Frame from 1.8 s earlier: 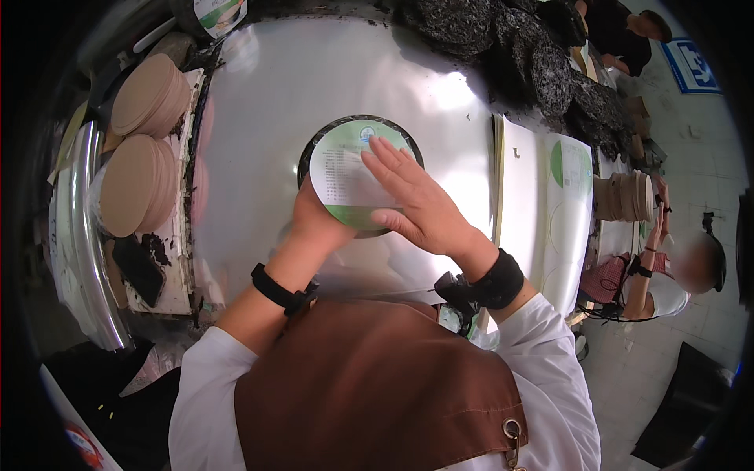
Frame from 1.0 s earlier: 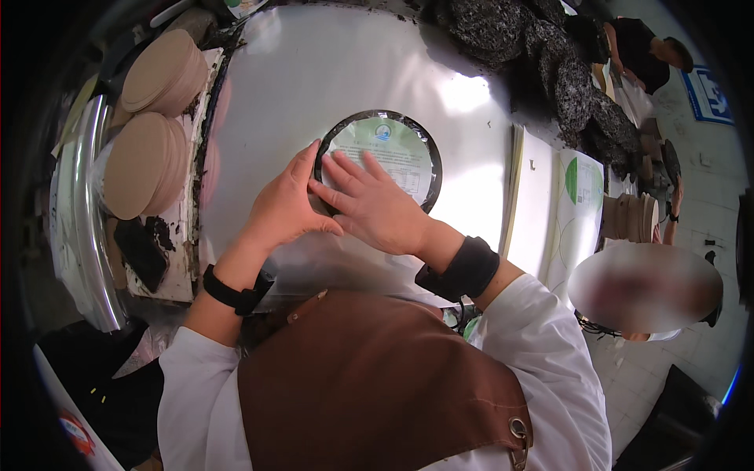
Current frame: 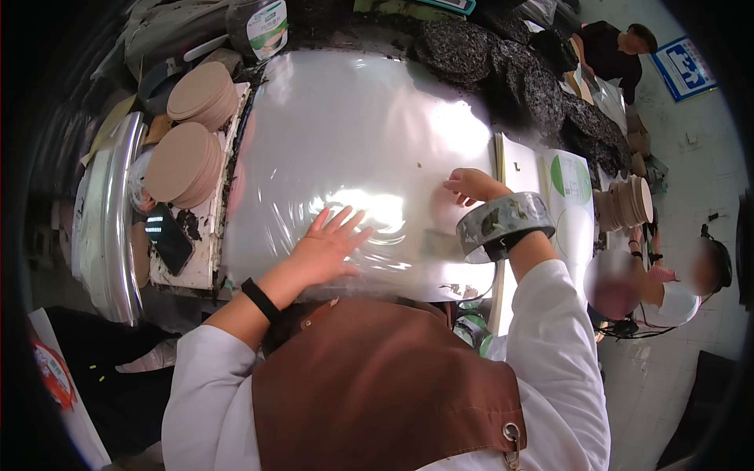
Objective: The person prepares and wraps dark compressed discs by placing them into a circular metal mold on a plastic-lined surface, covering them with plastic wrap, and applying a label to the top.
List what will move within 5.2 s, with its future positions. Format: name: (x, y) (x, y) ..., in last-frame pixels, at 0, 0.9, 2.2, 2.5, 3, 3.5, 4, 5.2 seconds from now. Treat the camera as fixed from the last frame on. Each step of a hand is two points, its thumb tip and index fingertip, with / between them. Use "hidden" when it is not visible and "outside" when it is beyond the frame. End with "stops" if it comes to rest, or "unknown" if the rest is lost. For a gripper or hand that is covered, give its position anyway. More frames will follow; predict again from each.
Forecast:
round metal ring mold: (504, 224) (414, 217) (379, 182) stops
brown cardboard disc: (177, 162) (177, 162) (179, 167) (178, 179) (332, 107) hidden hidden hidden
dark seaweed cake: (455, 51) (455, 51) (457, 44) (457, 41) (517, 25) (388, 137) (385, 138) (396, 142)
left hand: (360, 264)/(369, 227) (374, 165)/(367, 157) (212, 179)/(183, 144) (202, 201)/(189, 175) (321, 141)/(327, 117) (368, 175)/(366, 125) (382, 199)/(379, 145) (352, 136)/(351, 114)
right hand: (446, 187)/(450, 190) (438, 282)/(437, 278) (458, 93)/(451, 61) (461, 86)/(453, 61) (535, 72)/(534, 60) (395, 208)/(384, 163) (404, 168)/(397, 125) (358, 191)/(357, 146)

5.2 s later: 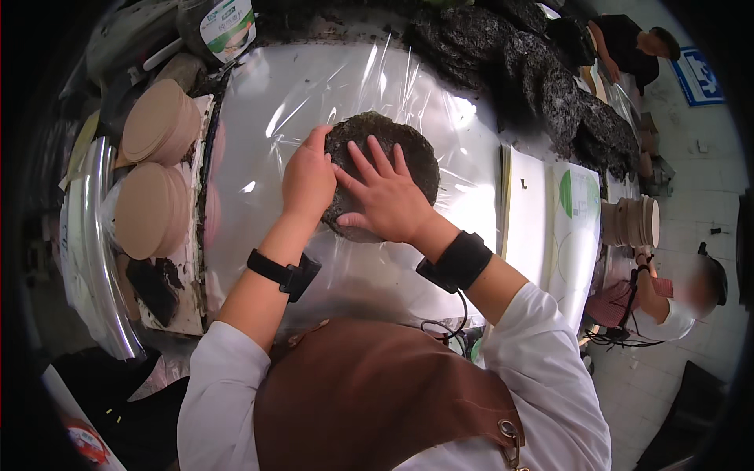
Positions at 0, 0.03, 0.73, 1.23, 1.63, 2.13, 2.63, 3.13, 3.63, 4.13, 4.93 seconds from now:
clear plastic wrap sheet: (359, 188) (359, 188) (359, 188) (344, 208) (384, 207) (374, 206) (377, 212) (343, 218) (358, 224) (359, 215) (364, 218)
dark seaweed cake: (379, 174) (379, 176) (375, 184) (369, 221) (361, 219) stops
left hand: (328, 153)/(326, 124) (328, 156)/(326, 126) (230, 211)/(185, 175) (333, 260)/(301, 194) (372, 210)/(372, 211) (370, 234)/(369, 192) (370, 211)/(375, 190) (378, 227)/(380, 203) (358, 232)/(345, 194) (375, 236)/(349, 186) (353, 238)/(340, 191)
right hand: (338, 223)/(334, 167) (337, 222)/(333, 166) (338, 212)/(330, 168) (335, 251)/(324, 205) (359, 256)/(357, 242) (507, 261)/(511, 256) (388, 255)/(397, 221) (350, 221)/(329, 210) (361, 211)/(352, 191) (362, 214)/(354, 198) (541, 205)/(549, 195)

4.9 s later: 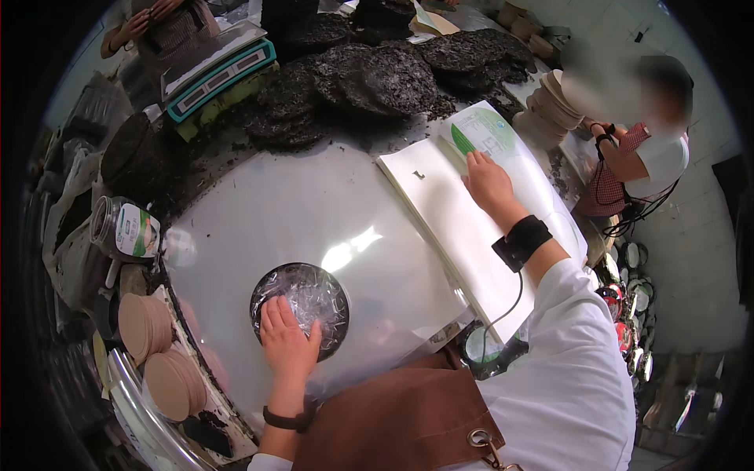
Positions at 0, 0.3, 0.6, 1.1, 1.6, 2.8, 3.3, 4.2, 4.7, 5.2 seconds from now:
round metal ring mold: (300, 312) (300, 312) (300, 312) (300, 312) (300, 312) (425, 320) (443, 273) (410, 328) (364, 286) (337, 371)
round green and white label: (483, 137) (488, 139) (487, 136) (517, 82) (296, 312) (304, 310) hidden hidden hidden hidden
left hand: (318, 322)/(284, 296) (313, 327)/(280, 299) (316, 322)/(283, 295) (319, 318)/(285, 293) (314, 315)/(298, 292) (277, 315)/(254, 303) (344, 386)/(328, 349) (339, 370)/(325, 356) (321, 363)/(318, 358) (274, 300)/(266, 297)
right hand: (459, 180)/(460, 165) (473, 161)/(475, 144) (472, 152)/(480, 158) (336, 293)/(314, 268) (299, 327)/(278, 286) (321, 288)/(310, 254) (360, 250)/(362, 242) (406, 366)/(389, 350) (399, 322)/(391, 317) (406, 380)/(392, 381)

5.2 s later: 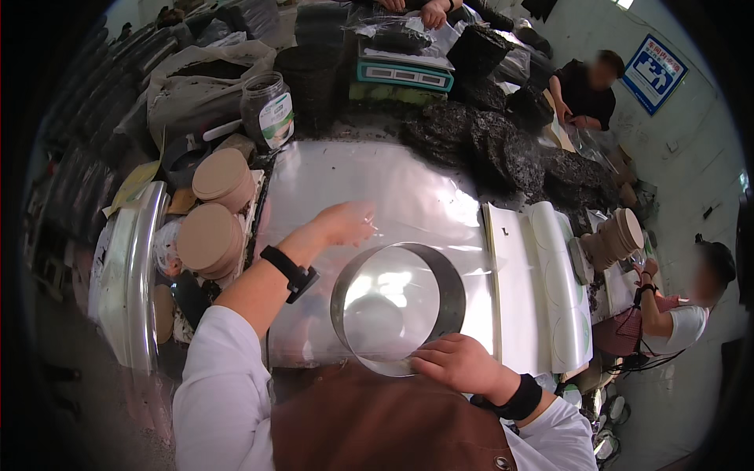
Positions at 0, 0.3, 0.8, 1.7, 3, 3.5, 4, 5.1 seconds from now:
round metal ring mold: (398, 309) (378, 234) stops
crumpled clear plastic wrapper: (401, 39) (401, 39) (401, 39) (401, 39) (401, 39) (401, 39) (362, 77) (324, 87)
dark seaweed cake: hidden hidden hidden (403, 21) (403, 21) (403, 21) (403, 21) (358, 87)
left hand: (370, 238)/(364, 234) (368, 290)/(377, 269) (306, 270)/(289, 232) (223, 254)/(213, 236) (293, 75)/(296, 82) (349, 165)/(366, 139) (293, 65)/(277, 31) (293, 83)/(300, 104)
right hand: (436, 355)/(426, 348) (384, 292)/(380, 276) (417, 355)/(412, 323) (426, 331)/(414, 317) (482, 100)/(477, 93) (437, 67)/(448, 50) (363, 88)/(365, 74) (339, 119)/(349, 87)

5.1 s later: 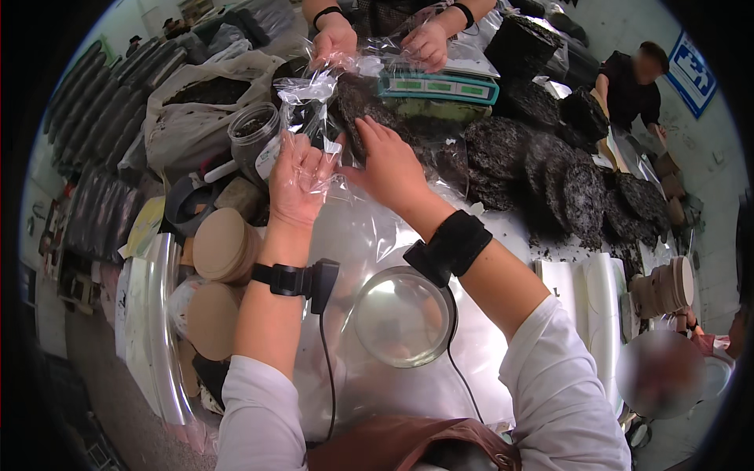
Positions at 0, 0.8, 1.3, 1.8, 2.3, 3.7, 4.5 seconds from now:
crumpled clear plastic wrapper: (324, 124) (297, 136) (332, 127) (332, 127) hidden hidden hidden
dark seaweed cake: (371, 118) (480, 59) (442, 326) (462, 336) (486, 248) (500, 223) (566, 264)
cardboard disc with red printed face: hidden (433, 74) (409, 153) (384, 241) (363, 314) (174, 260) hidden
thin dark seaweed disc: hidden hidden (444, 312) (466, 325) hidden hidden hidden
left hand: (276, 131)/(291, 160) (240, 181)/(216, 156) (369, 345)/(410, 306) (407, 368)/(427, 312) (334, 331)/(337, 334) (155, 281)/(158, 288) (222, 317)/(218, 301)
right hand: (349, 167)/(359, 119) (459, 107)/(457, 84) (452, 365)/(435, 334) (455, 384)/(452, 352) (520, 309)/(529, 282) (541, 293)/(569, 262) (593, 334)/(610, 302)

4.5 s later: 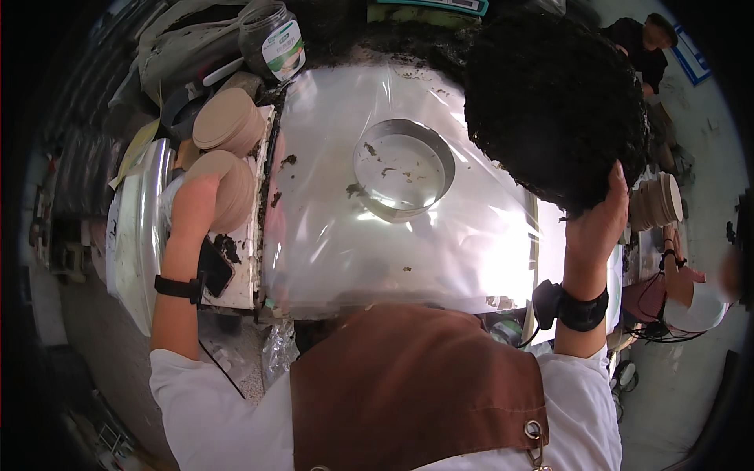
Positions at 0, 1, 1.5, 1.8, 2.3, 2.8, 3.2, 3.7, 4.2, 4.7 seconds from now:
clear plastic wrap sheet: (395, 188) (395, 188) (395, 188) (395, 188) (395, 188) (395, 188) (395, 188) (395, 188) (395, 188) (395, 205)
dark seaweed cake: (554, 108) (417, 168) (406, 166) (408, 165) (408, 171) (405, 163) (409, 168) hidden hidden hidden
thin dark seaweed disc: hidden (421, 162) (539, 125) (500, 163) (494, 154) (494, 154) (509, 137) (407, 170) (409, 175) (410, 180)
left hand: (218, 189)/(216, 175) (346, 158)/(350, 147) (358, 179)/(352, 145) (382, 197)/(390, 138) (384, 211)/(395, 140) (390, 200)/(391, 164) (396, 148)/(391, 142) (367, 158)/(368, 130) (331, 161)/(301, 135) (345, 269)/(340, 237)
right hand: (589, 172)/(600, 154) (437, 210)/(423, 178) (534, 174)/(539, 151) (469, 197)/(473, 152) (431, 210)/(428, 157) (434, 194)/(434, 151) (516, 182)/(513, 156) (413, 210)/(400, 166) unknown

